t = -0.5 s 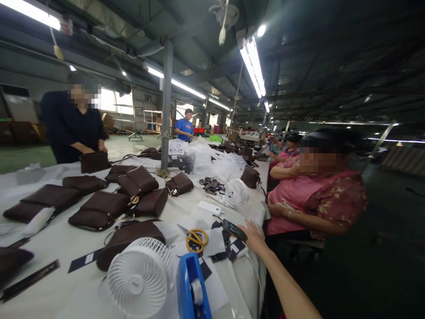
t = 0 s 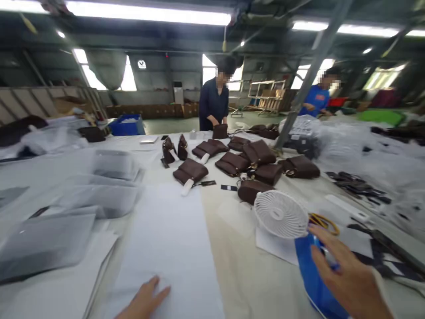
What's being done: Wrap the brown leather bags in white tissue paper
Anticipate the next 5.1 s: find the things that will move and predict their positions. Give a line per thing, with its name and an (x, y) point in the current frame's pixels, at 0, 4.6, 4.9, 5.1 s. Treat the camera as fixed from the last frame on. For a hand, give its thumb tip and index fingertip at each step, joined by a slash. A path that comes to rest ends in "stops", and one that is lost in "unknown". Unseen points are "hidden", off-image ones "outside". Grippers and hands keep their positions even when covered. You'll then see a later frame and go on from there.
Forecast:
brown leather bag with hang tag: (191, 171) (142, 193) (167, 212) (173, 217)
right hand: (315, 247)/(309, 226) (153, 207)/(188, 172) (187, 219)/(186, 213) (186, 221)/(186, 216)

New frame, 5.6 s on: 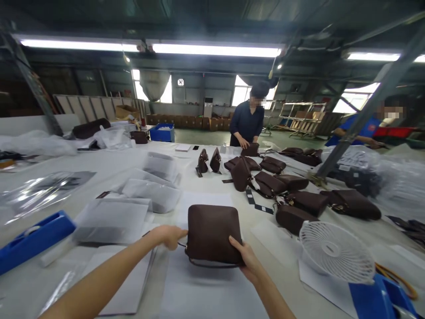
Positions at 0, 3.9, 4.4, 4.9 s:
brown leather bag with hang tag: (214, 234) (213, 246) stops
white tissue paper sheet: (209, 270) (203, 211) (207, 216) (207, 218)
right hand: (230, 236)/(227, 233) (212, 200)/(211, 197) (213, 195)/(211, 197) (221, 213)/(220, 216)

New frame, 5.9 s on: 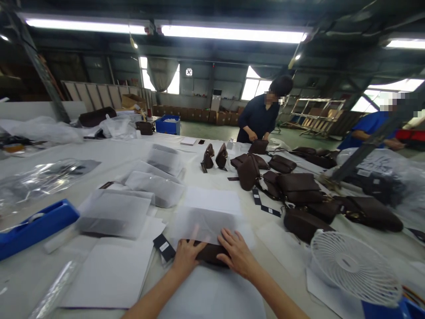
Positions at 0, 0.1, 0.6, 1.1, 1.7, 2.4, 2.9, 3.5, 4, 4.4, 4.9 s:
white tissue paper sheet: (209, 248) (208, 253) (208, 269) (206, 272) (205, 272) (205, 261) (205, 258) (208, 253) (209, 247) (208, 268) (206, 272)
left hand: (197, 257)/(208, 236) (198, 261)/(207, 238) (206, 271)/(215, 240) (200, 268)/(212, 248) (200, 267)/(212, 249) (201, 278)/(207, 256) (200, 277)/(207, 256) (201, 272)/(212, 253) (200, 267)/(212, 252) (199, 264)/(211, 247) (200, 266)/(211, 246)
right hand: (219, 254)/(216, 237) (217, 269)/(217, 238) (221, 266)/(219, 242) outside/(210, 295) outside/(217, 304) outside outside (291, 247)/(290, 243) (288, 236)/(291, 240) (251, 278)/(246, 279) outside

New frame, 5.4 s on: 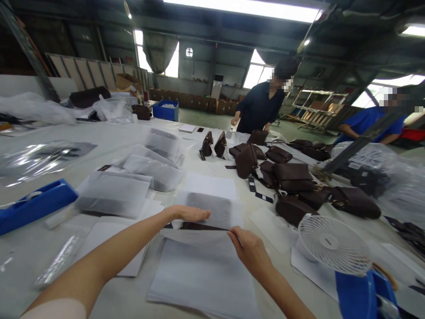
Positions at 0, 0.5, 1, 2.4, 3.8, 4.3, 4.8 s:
white tissue paper sheet: (205, 233) (208, 220) (211, 220) (211, 225) (211, 231) (209, 235) (207, 244)
left hand: (209, 212)/(209, 217) (202, 208)/(200, 208) (203, 200)/(197, 201) (200, 216)/(201, 210) (200, 238)/(201, 226) (197, 245)/(207, 220) (199, 242)/(207, 222)
right hand: (230, 233)/(230, 236) (225, 198)/(226, 202) (225, 201)/(228, 204) (224, 206)/(226, 207) (215, 223)/(213, 207) (215, 239)/(214, 217) (217, 247)/(216, 224)

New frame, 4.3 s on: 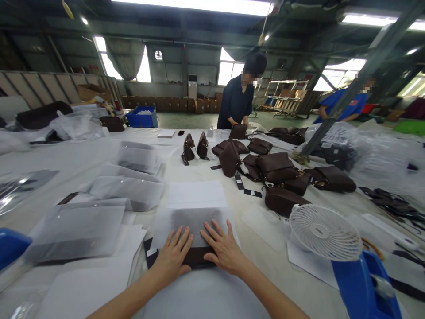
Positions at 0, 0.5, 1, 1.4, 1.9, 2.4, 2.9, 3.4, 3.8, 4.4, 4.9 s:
white tissue paper sheet: (198, 253) (197, 265) (198, 267) (194, 253) (197, 240) (196, 238) (195, 237) (196, 242) (192, 246) (196, 238) (195, 236)
left hand: (188, 266)/(194, 235) (190, 263)/(194, 238) (193, 265)/(196, 239) (196, 243)/(193, 247) (190, 229)/(187, 230) (184, 215)/(180, 217) (185, 214)/(181, 215) (190, 239)/(194, 223) (192, 199)/(192, 203) (194, 221)/(193, 211) (193, 231)/(195, 231)
right hand: (205, 256)/(200, 231) (209, 267)/(204, 239) unknown

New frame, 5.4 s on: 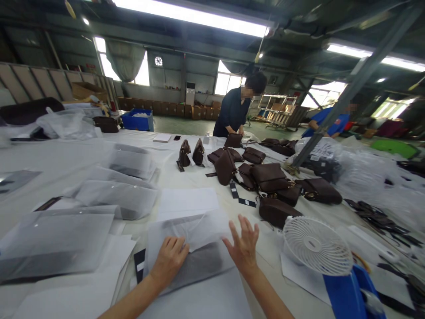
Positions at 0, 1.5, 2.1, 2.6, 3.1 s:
left hand: (184, 249)/(189, 245) (189, 278)/(194, 254) (184, 267)/(192, 256) (188, 274)/(196, 253) (190, 273)/(195, 256)
right hand: (223, 234)/(229, 221) (201, 239)/(193, 233) (195, 253)/(189, 245) (196, 263)/(191, 251) (206, 219)/(205, 217)

